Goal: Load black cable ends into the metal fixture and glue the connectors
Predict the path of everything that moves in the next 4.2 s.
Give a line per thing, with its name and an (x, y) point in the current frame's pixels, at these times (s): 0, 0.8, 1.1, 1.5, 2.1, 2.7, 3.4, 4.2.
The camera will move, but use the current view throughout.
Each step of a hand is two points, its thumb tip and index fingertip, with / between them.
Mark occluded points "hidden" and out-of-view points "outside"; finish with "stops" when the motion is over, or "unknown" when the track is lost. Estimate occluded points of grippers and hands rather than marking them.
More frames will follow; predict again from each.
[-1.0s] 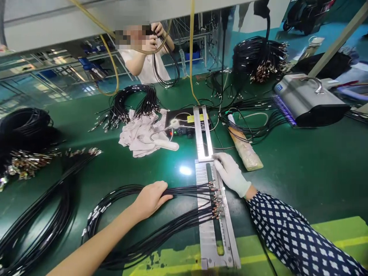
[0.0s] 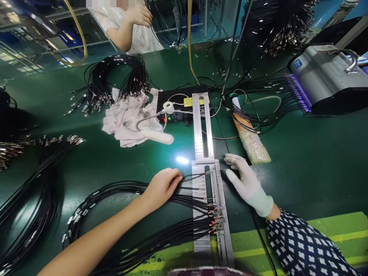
looped bundle of black cables: (115, 188) (117, 188) (120, 187) (123, 185) (125, 184) (119, 187) (118, 188) (115, 189)
left hand: (182, 177)/(183, 180) (190, 173)/(196, 172) (187, 172)/(197, 171) (187, 173)/(197, 171) (189, 172)/(197, 171) (186, 182)/(195, 174) (189, 177)/(195, 175) (186, 184)/(195, 177)
right hand: (227, 169)/(224, 160) (224, 172)/(220, 163) (224, 172)/(220, 164) (224, 172)/(219, 164) (224, 171)/(219, 164) (223, 172)/(218, 166) (224, 175)/(219, 168) (226, 178)/(218, 172)

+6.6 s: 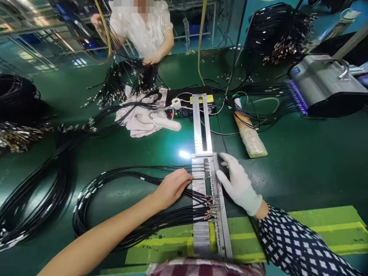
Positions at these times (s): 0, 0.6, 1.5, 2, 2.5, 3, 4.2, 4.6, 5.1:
looped bundle of black cables: (120, 172) (130, 167) (118, 175) (119, 176) (125, 169) (128, 168) stops
left hand: (189, 181)/(194, 180) (191, 176)/(198, 174) (195, 184)/(204, 177) (182, 194)/(183, 196) (184, 179)/(194, 177) (184, 180)/(197, 177) (190, 189)/(198, 186) (192, 184)/(200, 181) (187, 190)/(196, 184)
right hand: (218, 170)/(220, 154) (221, 168)/(221, 156) (220, 169)/(219, 158) (220, 174)/(217, 164) (219, 173)/(218, 163) (219, 173)/(218, 163) (221, 180)/(217, 169) stops

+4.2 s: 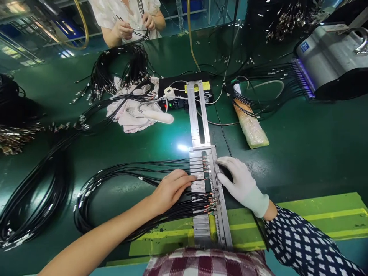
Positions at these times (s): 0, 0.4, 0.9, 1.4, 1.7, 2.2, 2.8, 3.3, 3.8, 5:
looped bundle of black cables: (120, 169) (125, 166) (123, 167) (120, 170) (123, 168) (125, 167) (127, 166) (126, 166) (123, 169) (127, 168)
left hand: (189, 183)/(196, 180) (190, 178)/(198, 175) (185, 185)/(195, 178) (189, 189)/(191, 191) (187, 189)/(190, 192) (185, 183)/(194, 178) (186, 182)/(191, 178) (186, 186)/(194, 181) (186, 193)/(191, 187) (180, 188)/(190, 183)

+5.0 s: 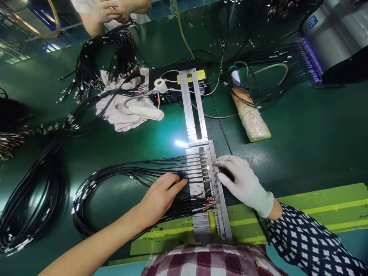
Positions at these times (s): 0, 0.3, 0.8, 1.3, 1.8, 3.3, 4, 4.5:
looped bundle of black cables: (118, 169) (120, 168) (120, 168) (119, 169) (104, 181) (116, 170) (109, 175) (102, 179)
slotted metal fixture: (201, 159) (201, 159) (201, 159) (201, 159) (201, 159) (201, 159) (203, 165) (199, 148)
left hand: (177, 186)/(188, 181) (179, 186)/(190, 180) (180, 186)/(192, 180) (177, 191)/(191, 181) (173, 208)/(178, 209) (172, 194)/(190, 185) (190, 144)/(189, 143) (175, 175)/(176, 164)
right hand: (220, 172)/(216, 165) (219, 171)/(215, 165) (219, 171)/(215, 165) (220, 170)/(215, 164) (219, 208)/(204, 191) (226, 178)/(221, 175) (212, 169)/(208, 158) (215, 161)/(212, 148)

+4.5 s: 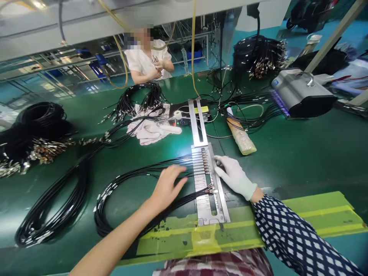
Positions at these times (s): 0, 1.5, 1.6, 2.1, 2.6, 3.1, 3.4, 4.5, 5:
looped bundle of black cables: (133, 173) (147, 151) (149, 150) (151, 149) stops
left hand: (183, 178)/(185, 170) (190, 184)/(193, 184) (185, 181)/(187, 181) (190, 177)/(194, 176) (190, 179)/(199, 177) (192, 180)/(200, 177) (187, 182)/(197, 177) (188, 184)/(197, 180) (191, 185)/(201, 179)
right hand: (215, 168)/(213, 159) (218, 168)/(214, 160) (218, 168)/(214, 160) (217, 167)/(214, 161) (217, 168)/(214, 162) (217, 168)/(215, 162) (217, 168)/(214, 162) (219, 174)/(215, 168) (218, 174)/(215, 168)

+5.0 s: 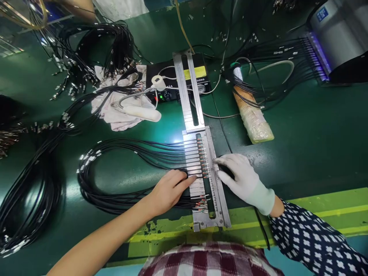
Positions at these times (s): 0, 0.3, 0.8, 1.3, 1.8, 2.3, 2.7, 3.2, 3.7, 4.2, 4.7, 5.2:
looped bundle of black cables: (122, 145) (122, 145) (113, 151) (112, 151) (120, 146) (123, 145) (123, 145) (119, 147) (113, 154) (120, 148) (126, 146) (126, 146)
left hand: (184, 185)/(196, 178) (183, 186)/(194, 178) (178, 203)/(182, 204) (186, 191)/(193, 188) (184, 186)/(194, 181) (184, 188)/(193, 181) (186, 190)/(195, 183) (183, 195)/(193, 184) (181, 201)/(183, 203) (186, 195)/(194, 188) (187, 200)/(197, 190) (188, 201)/(198, 190)
right hand: (219, 171)/(215, 162) (219, 170)/(215, 162) (224, 182)/(215, 175) (223, 178)/(216, 172) (222, 177)/(216, 170) (222, 177)/(216, 170) (223, 176)/(216, 170) (223, 176)/(215, 171) (224, 182)/(217, 178) (223, 180)/(217, 175) stops

